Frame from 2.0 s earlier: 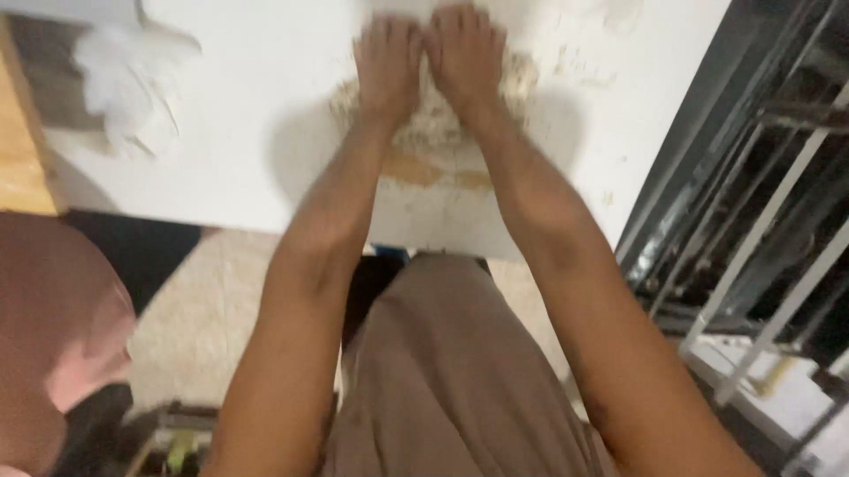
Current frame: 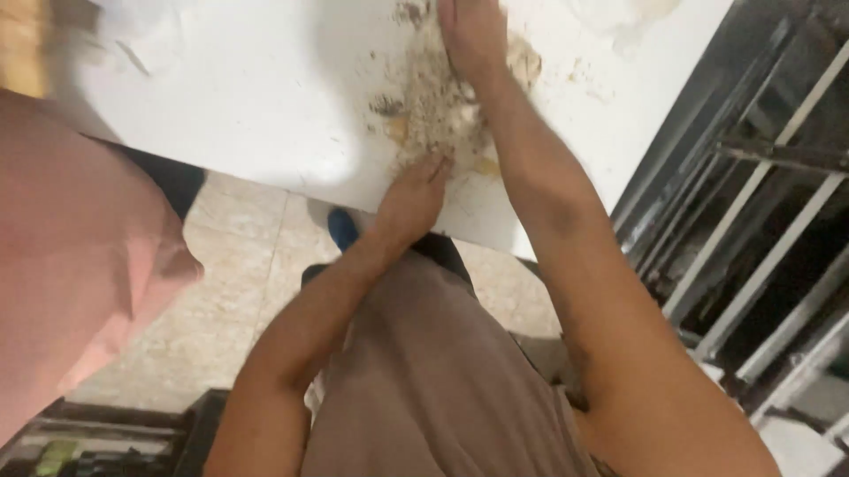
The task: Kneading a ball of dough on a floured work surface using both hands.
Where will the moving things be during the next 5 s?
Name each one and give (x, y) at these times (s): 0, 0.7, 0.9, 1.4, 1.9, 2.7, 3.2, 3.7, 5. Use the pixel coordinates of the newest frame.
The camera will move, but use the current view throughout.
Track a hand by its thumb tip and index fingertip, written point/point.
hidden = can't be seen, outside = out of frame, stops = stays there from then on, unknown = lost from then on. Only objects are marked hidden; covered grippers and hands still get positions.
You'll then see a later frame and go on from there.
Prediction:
speckled beige dough: (454, 101) (467, 132) (456, 82) (472, 115) (437, 152) (461, 106) (462, 155) (456, 34) (456, 162)
left hand: (438, 195)/(454, 165) (428, 206)/(431, 184) (426, 194)/(440, 158) (440, 104)/(427, 82) (445, 93)/(441, 91) (456, 64)/(442, 64) (441, 174)/(440, 158) outside (452, 233)/(455, 192)
right hand: (447, 26)/(458, 46) (405, 148)/(421, 140) (410, 42)/(424, 29) (554, 66)/(540, 63) (474, 105)/(464, 116) (476, 74)/(484, 67) (449, 181)/(452, 168) unknown

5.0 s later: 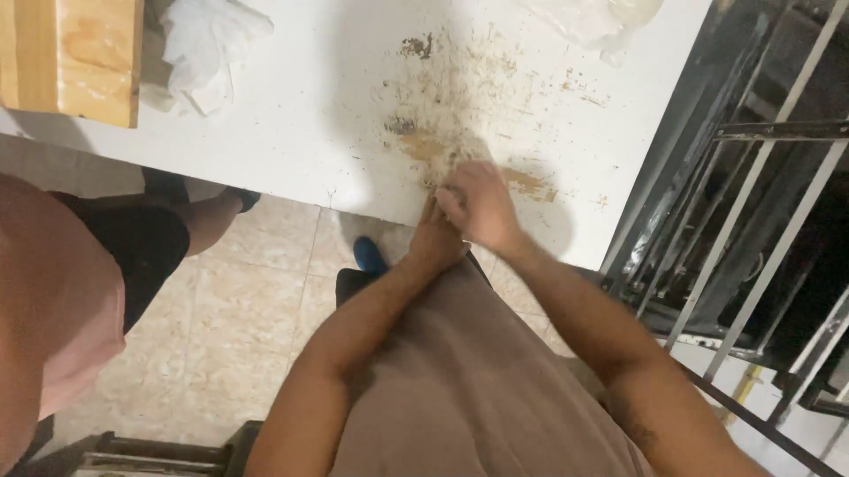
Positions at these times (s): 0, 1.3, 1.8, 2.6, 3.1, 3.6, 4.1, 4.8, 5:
speckled beige dough: (467, 175) (486, 163) (469, 112) (478, 150) (478, 150) (478, 150) (462, 142) (480, 141) (485, 171)
left hand: (470, 243)/(469, 205) (469, 219)/(473, 188) (474, 204)/(484, 166) (434, 217)/(432, 192) (417, 206)/(412, 185) (415, 203)/(411, 185) (449, 193)/(440, 167) (446, 117)/(441, 122) (465, 137)/(461, 131)
right hand: (439, 191)/(448, 187) (462, 188)/(471, 166) (450, 70)/(460, 58) (490, 42)/(485, 50) (445, 51)/(441, 59) (448, 72)/(455, 83) (475, 140)/(469, 136) (543, 119)/(537, 112) (506, 151)/(501, 131)

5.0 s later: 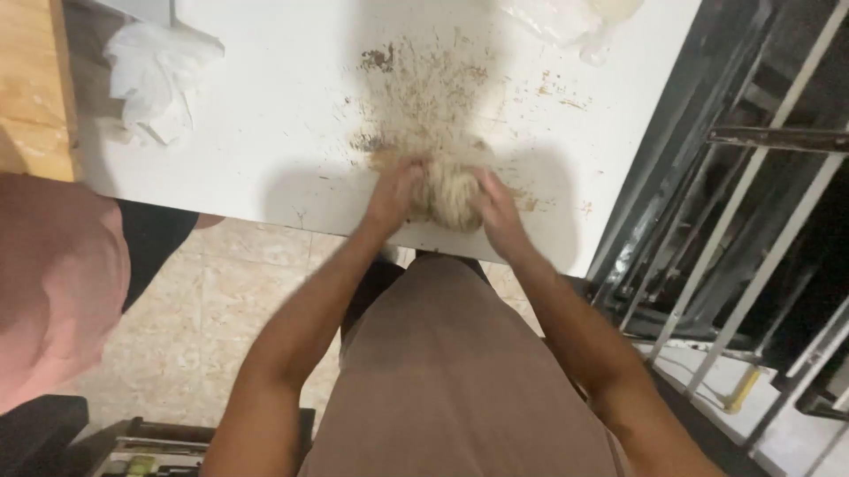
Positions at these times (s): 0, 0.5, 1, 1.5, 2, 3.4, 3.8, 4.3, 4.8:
speckled beige dough: (448, 195) (431, 148) (434, 191) (421, 112) (438, 187) (435, 201) (422, 124) (439, 199) (422, 105)
left hand: (423, 164)/(422, 153) (417, 77)/(410, 69) (427, 173)/(424, 164) (412, 85)/(410, 74) (428, 166)/(421, 143) (410, 189)/(411, 170) (412, 102)/(402, 83) (414, 226)/(397, 196) (420, 90)/(406, 68)
right hand: (463, 181)/(461, 156) (432, 68)/(444, 78) (439, 187)/(437, 167) (423, 70)/(434, 80) (459, 150)/(457, 139) (461, 187)/(448, 173) (420, 93)/(435, 78) (483, 209)/(492, 181) (423, 77)/(427, 65)

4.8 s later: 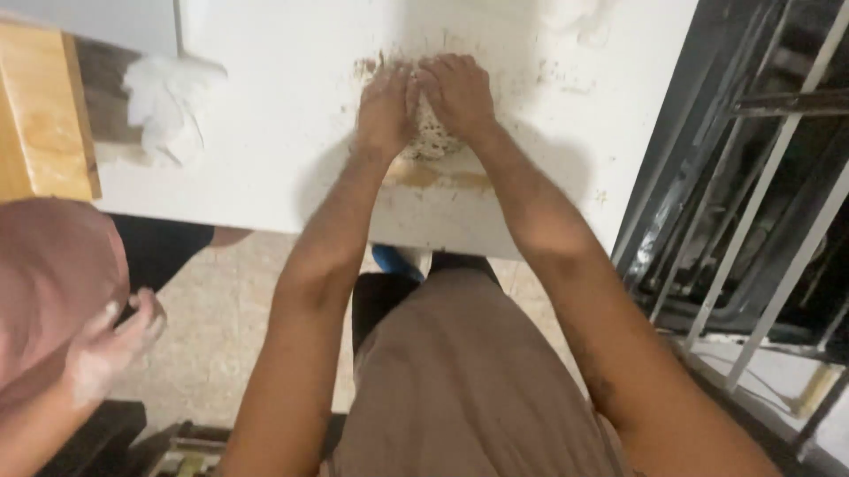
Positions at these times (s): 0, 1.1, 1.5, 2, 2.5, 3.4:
speckled beige dough: (426, 119) (431, 179) (427, 138) (431, 185) (432, 163) (438, 178)
left hand: (420, 104)/(407, 85) (434, 209)/(432, 185) (421, 83)/(404, 67) (430, 189)/(432, 167) (426, 174)/(424, 148) (431, 226)/(429, 208)
right hand: (421, 91)/(427, 81) (439, 216)/(451, 181) (420, 78)/(439, 59) (426, 193)/(435, 164) (433, 170)/(438, 145) (457, 231)/(459, 209)

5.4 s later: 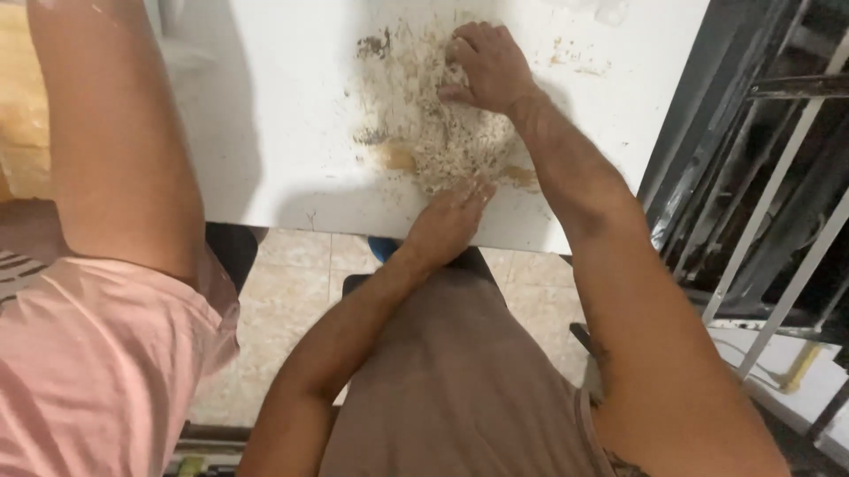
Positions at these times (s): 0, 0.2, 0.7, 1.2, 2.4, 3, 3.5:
speckled beige dough: (464, 133) (462, 149) (465, 174) (449, 125) (448, 116) (480, 175) (440, 112)
left hand: (468, 205)/(487, 183) (450, 217)/(460, 190) (454, 225)/(463, 197) (465, 225)/(468, 183) (448, 202)/(462, 178) (419, 239)/(418, 229) (388, 219)/(388, 198)
right hand: (436, 99)/(455, 49) (446, 104)/(442, 79) (424, 209)/(441, 200) unknown

